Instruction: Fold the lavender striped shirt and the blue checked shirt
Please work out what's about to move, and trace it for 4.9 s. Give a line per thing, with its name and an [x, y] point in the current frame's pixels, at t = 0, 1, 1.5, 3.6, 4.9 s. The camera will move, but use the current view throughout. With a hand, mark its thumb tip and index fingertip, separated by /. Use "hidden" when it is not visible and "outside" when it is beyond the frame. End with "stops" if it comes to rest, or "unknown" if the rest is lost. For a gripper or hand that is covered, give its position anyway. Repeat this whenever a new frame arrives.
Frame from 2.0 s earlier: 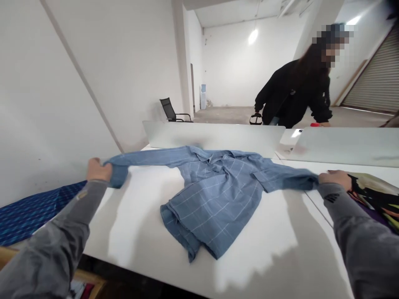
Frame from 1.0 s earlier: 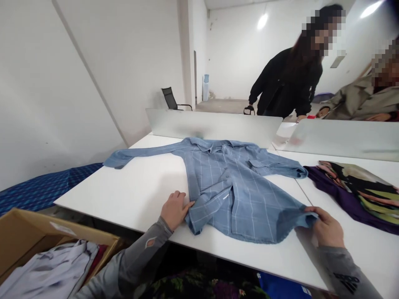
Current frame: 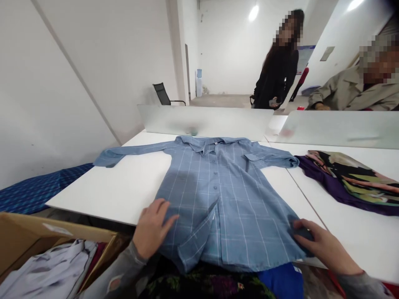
blue checked shirt: [216, 191] [216, 191] [215, 194] [215, 179] [213, 182]
left hand: [177, 217]/[172, 208] [214, 241]/[212, 246] [219, 247]/[228, 236] [211, 145]/[213, 139] [215, 152]/[213, 150]
right hand: [293, 231]/[298, 225] [234, 253]/[228, 250] [232, 270]/[235, 279] [222, 139]/[222, 140] [219, 148]/[218, 143]

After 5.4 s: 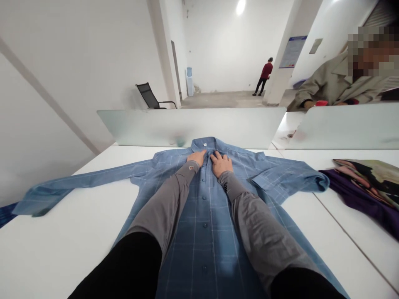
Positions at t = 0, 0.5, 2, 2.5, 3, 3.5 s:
blue checked shirt: [205, 212] [203, 211] [208, 245] [209, 245] [216, 230] [214, 242]
left hand: [204, 157]/[205, 151] [201, 148]/[201, 146] [223, 220]/[224, 207] [234, 222]/[230, 200] stops
right hand: [214, 161]/[210, 154] [209, 162]/[204, 159] outside/[337, 282] [302, 202]/[293, 194] [361, 156]/[353, 150] unknown

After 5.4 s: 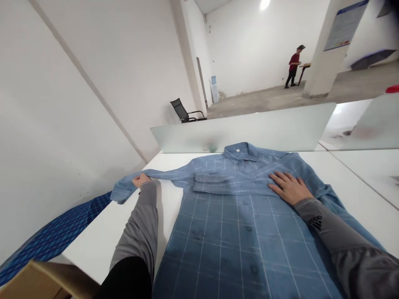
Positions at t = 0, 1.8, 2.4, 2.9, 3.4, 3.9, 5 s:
left hand: [150, 162]/[147, 162] [190, 184]/[195, 183] [188, 162]/[188, 159] [205, 171]/[207, 167] [206, 174]/[205, 167] [207, 182]/[207, 174] [210, 181]/[207, 173]
right hand: [270, 184]/[269, 176] [300, 177]/[297, 172] [304, 168]/[301, 171] [305, 178]/[303, 177] [308, 169]/[308, 162] [285, 178]/[282, 171] [273, 179]/[280, 171]

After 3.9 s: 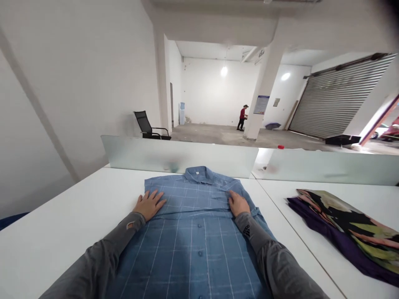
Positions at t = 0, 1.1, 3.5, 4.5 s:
blue checked shirt: [200, 243] [200, 249] outside [197, 220]
right hand: [229, 200]/[228, 193] [221, 200]/[226, 193] outside [248, 264]/[230, 237]

